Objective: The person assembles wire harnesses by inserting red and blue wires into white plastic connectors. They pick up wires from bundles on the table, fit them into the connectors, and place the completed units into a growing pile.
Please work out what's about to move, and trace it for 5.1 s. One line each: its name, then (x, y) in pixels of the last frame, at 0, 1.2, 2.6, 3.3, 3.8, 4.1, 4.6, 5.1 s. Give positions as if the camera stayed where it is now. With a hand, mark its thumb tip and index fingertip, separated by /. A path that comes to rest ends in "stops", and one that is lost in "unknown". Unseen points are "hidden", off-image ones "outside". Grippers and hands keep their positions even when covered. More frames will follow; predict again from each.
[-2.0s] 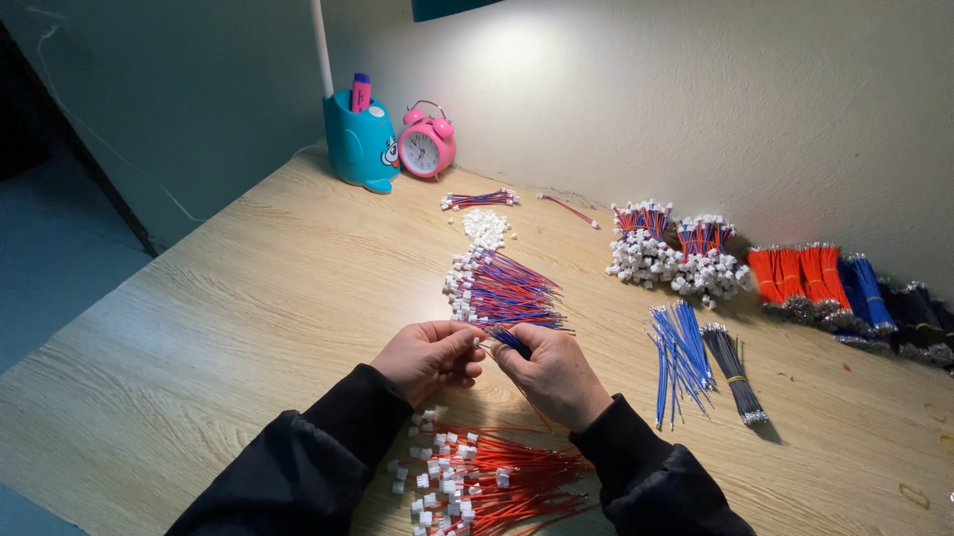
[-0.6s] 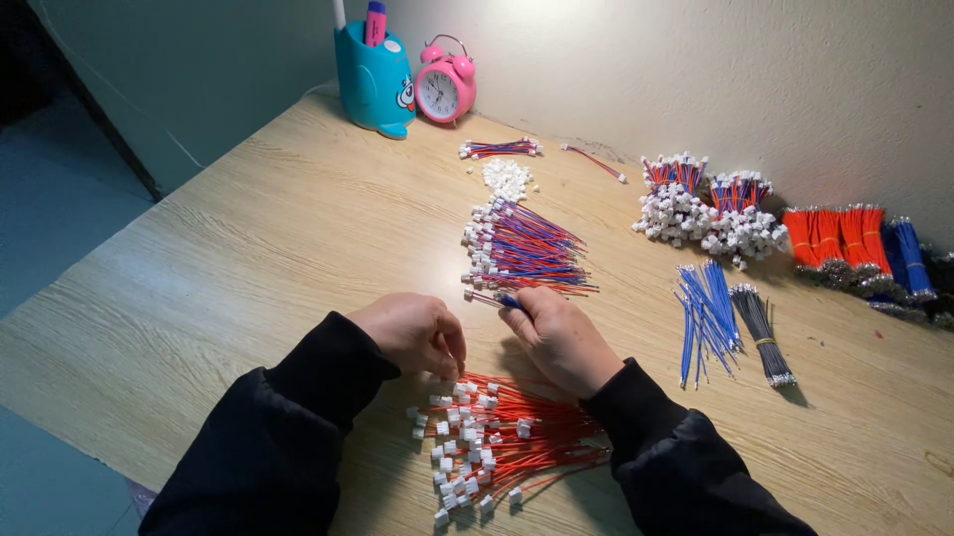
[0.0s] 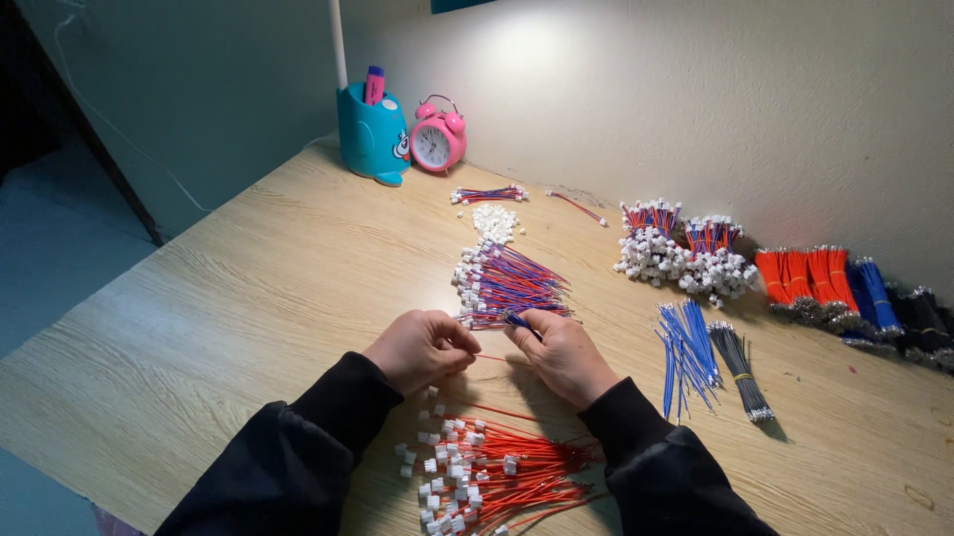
bunch of blue wires: (520, 322) (509, 325) (506, 337) (505, 335) (510, 321) (493, 349) (506, 341) (513, 338)
red wire with white connector: (489, 357) (491, 337) (496, 347) (494, 345) (485, 339) hidden hidden hidden
red wire with white connector: (477, 405) (477, 405) (477, 405) (477, 405) (477, 405) (472, 400) (494, 366) (506, 382)
left hand: (471, 359)/(481, 348) (475, 338)/(477, 318) (476, 342)/(477, 320) (480, 342)/(483, 320) (436, 370)/(452, 341) (441, 385)/(439, 377) (480, 348)/(480, 342) (481, 351)/(483, 343)
right hand: (512, 328)/(509, 337) (497, 327)/(498, 334) (499, 350)/(503, 351) (497, 346)/(496, 349) (504, 327)/(501, 336) (489, 356)/(491, 363) (493, 353)/(493, 359) (498, 344)/(497, 347)

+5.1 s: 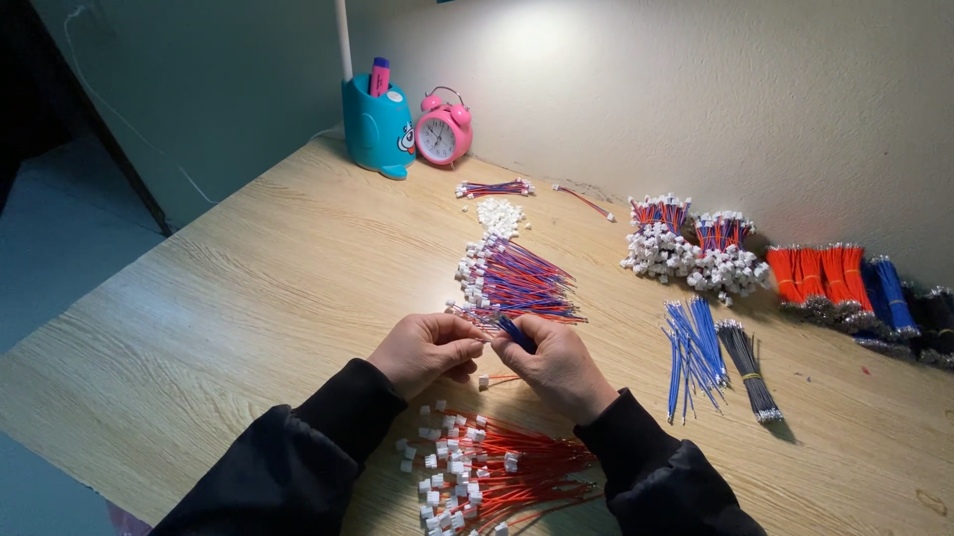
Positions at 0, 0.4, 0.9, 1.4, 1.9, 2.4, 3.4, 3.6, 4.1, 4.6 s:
bunch of blue wires: (516, 333) (529, 325) (523, 330) (518, 335) (514, 334) (515, 331) (512, 335) (510, 336) (503, 336) (559, 288)
red wire with white connector: (508, 378) (513, 383) (497, 351) (489, 346) (489, 347) (490, 346) (490, 347) (490, 348) (490, 349) (498, 342)
left hand: (483, 346)/(485, 338) (484, 393)/(484, 379) (478, 349)/(479, 336) (471, 335)/(474, 327) (472, 341)/(475, 323) (473, 341)/(474, 324) (473, 342)/(475, 324) (474, 341)/(475, 323) (477, 339)/(476, 325) (466, 321)/(466, 305)
right hand: (501, 340)/(500, 343) (517, 332)/(515, 334) (504, 333)/(504, 340) (505, 338)/(504, 345) (505, 341)/(506, 349) (501, 337)/(505, 353) (499, 342)/(506, 357) (502, 343)/(510, 356) (495, 343)/(500, 353) (552, 289)/(549, 299)

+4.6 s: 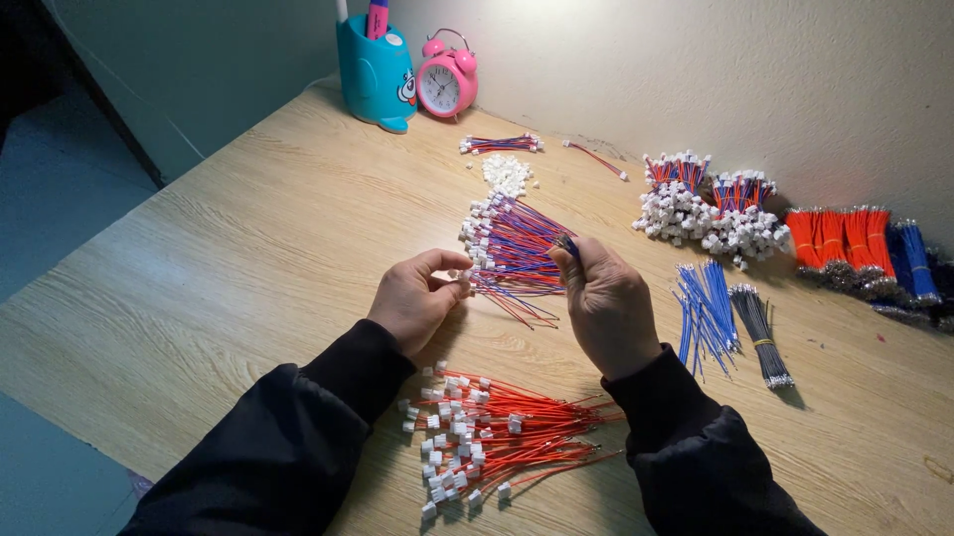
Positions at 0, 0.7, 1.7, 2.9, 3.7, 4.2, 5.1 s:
bunch of blue wires: (571, 249) (519, 286) (520, 288) (516, 294) (554, 263) (516, 299) (526, 295)
red wire with white connector: (504, 305) (495, 288) hidden hidden hidden hidden hidden
red wire with white connector: hidden (482, 363) (494, 307) (501, 310) (504, 298) hidden hidden
red wire with white connector: hidden hidden (486, 368) (486, 368) (486, 368) (496, 348) (498, 308)
left hand: (471, 284)/(471, 267) (452, 358)/(450, 346) (479, 309)/(483, 290) (482, 309)/(487, 293) (463, 301)/(466, 260) (458, 331)/(461, 321) (478, 306)/(480, 286)
right hand: (563, 250)/(560, 261) (506, 291)/(505, 306) (510, 295)/(512, 300) (508, 307)/(511, 310) (544, 267)/(534, 273) (501, 308)/(504, 318) (505, 304)/(506, 305)

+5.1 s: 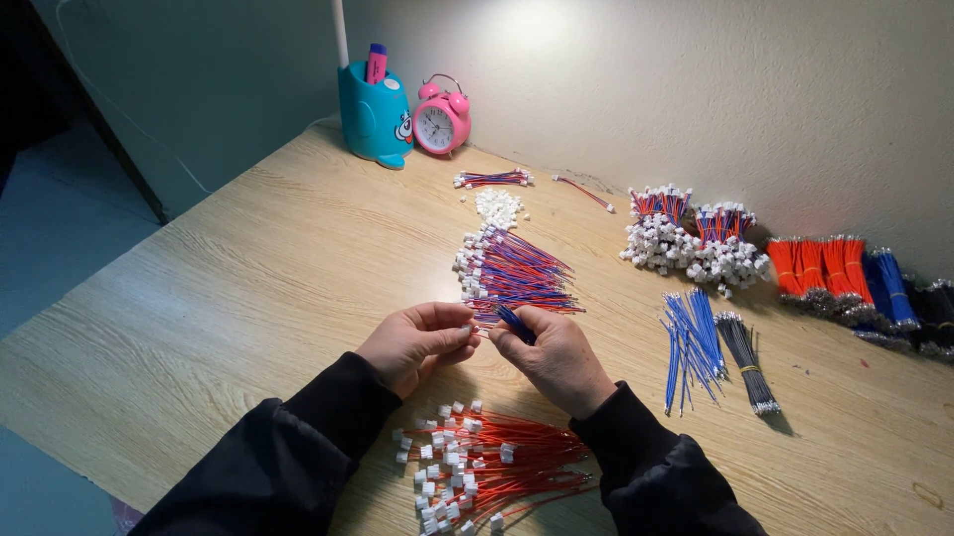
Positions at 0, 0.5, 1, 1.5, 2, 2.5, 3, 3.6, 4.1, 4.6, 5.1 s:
bunch of blue wires: (514, 323) (512, 326) (503, 327) (554, 280) (494, 333) (499, 333) (497, 329) (510, 322) (508, 326) (502, 328) (547, 289)
red wire with white connector: hidden hidden hidden hidden (504, 415) (488, 352) (489, 356) (499, 356) (489, 342) (491, 340) (493, 333)
left hand: (468, 334)/(471, 314) (471, 337)/(474, 316) (478, 343)/(481, 323) (456, 317)/(462, 296) (480, 413)/(477, 399) (469, 343)/(475, 333) (477, 338)/(477, 332) (471, 330)/(478, 325) (468, 333)/(476, 317) (477, 334)/(480, 320) (468, 355)/(476, 321)
right hand: (495, 331)/(495, 332) (494, 337)/(497, 337) (494, 335)/(495, 338) (546, 283)/(536, 285) (496, 344)/(496, 346) (494, 342)/(497, 351) (485, 343)/(490, 350) (492, 331)/(496, 335) (496, 338)/(497, 339) (491, 337)/(489, 341) (536, 290)/(525, 295)

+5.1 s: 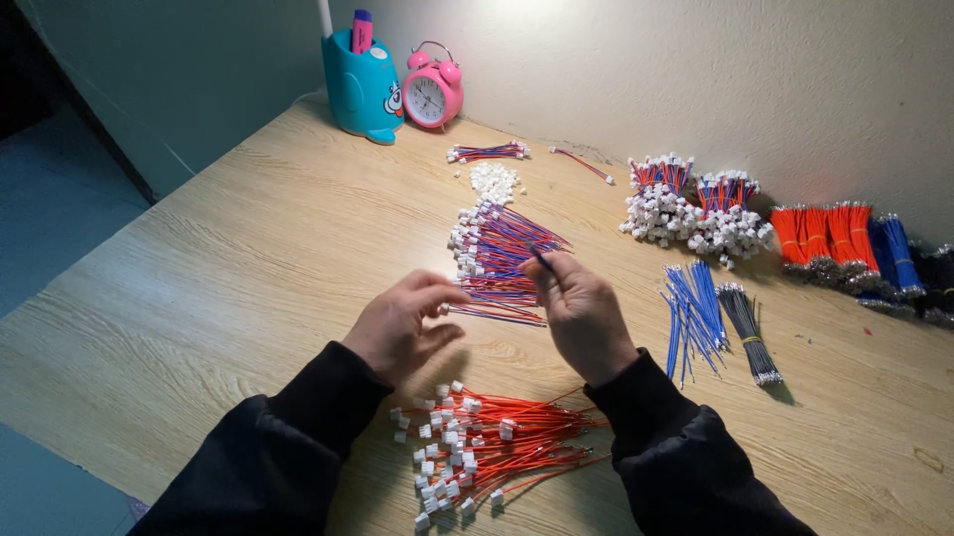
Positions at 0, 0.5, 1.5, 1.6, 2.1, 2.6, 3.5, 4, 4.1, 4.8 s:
bunch of blue wires: (543, 264) (491, 301) (487, 312) (486, 311) (501, 303) (501, 303) (504, 303) (495, 308) (495, 309) (488, 302)
red wire with white connector: hidden (489, 388) (479, 335) (480, 334) (483, 322) (480, 316) (481, 318) (481, 325) (481, 324) (469, 313)
left hand: (463, 333)/(470, 298) (464, 387)/(462, 373) (461, 330)/(463, 319) (463, 324)/(465, 316) (462, 310)/(470, 304) (463, 315)/(466, 295) (461, 314)/(467, 295) (469, 318)/(471, 295) (468, 317)/(471, 295) (467, 371)/(464, 362)
right hand: (531, 265)/(520, 270) (490, 310)/(491, 320) (478, 323)/(485, 337) (478, 322)/(483, 338) (484, 310)/(486, 316) (488, 316)/(488, 317) (486, 316)/(486, 313) (487, 322)/(484, 321) (488, 319)/(485, 320) (486, 312)/(488, 328)

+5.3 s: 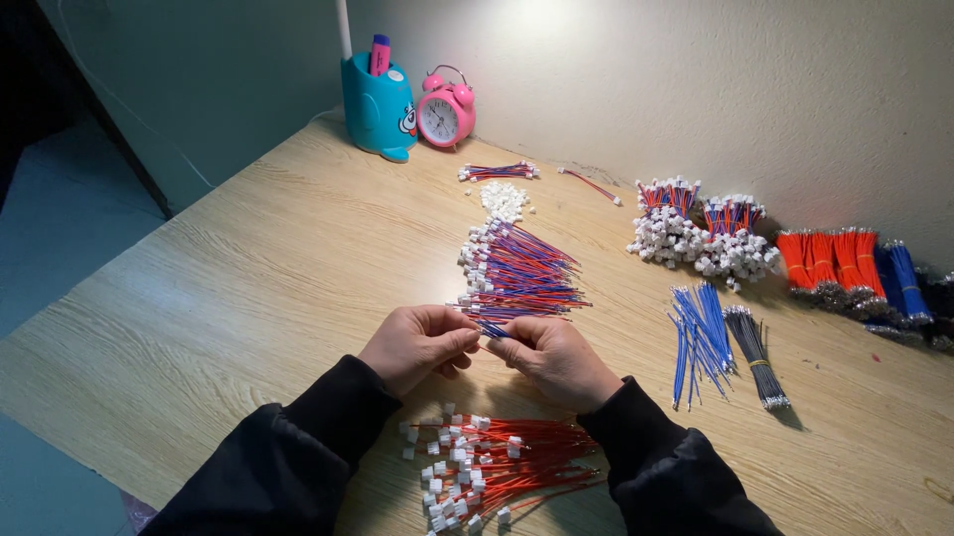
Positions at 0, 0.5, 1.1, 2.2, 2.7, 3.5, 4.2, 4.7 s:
bunch of blue wires: (495, 331) (515, 324) (516, 320) (501, 329) (537, 294) (506, 331) stops
red wire with white connector: (490, 347) (492, 336) (495, 335) (488, 340) (495, 321) (484, 333) hidden hidden
red wire with white connector: hidden hidden hidden hidden hidden (488, 412) (491, 355) (492, 349)
left hand: (478, 337)/(479, 330) (474, 331)/(481, 327) (470, 334)/(478, 325) (472, 336)/(480, 326) (458, 313)/(469, 304) (457, 400)/(458, 395) (479, 341)/(479, 335) (477, 338)/(478, 330)
right hand: (491, 340)/(492, 349) (496, 334)/(497, 333) (506, 326)/(505, 332) (494, 338)/(501, 344) (529, 292)/(522, 301) (495, 339)/(490, 341) (491, 342)/(490, 346) (495, 338)/(494, 334)

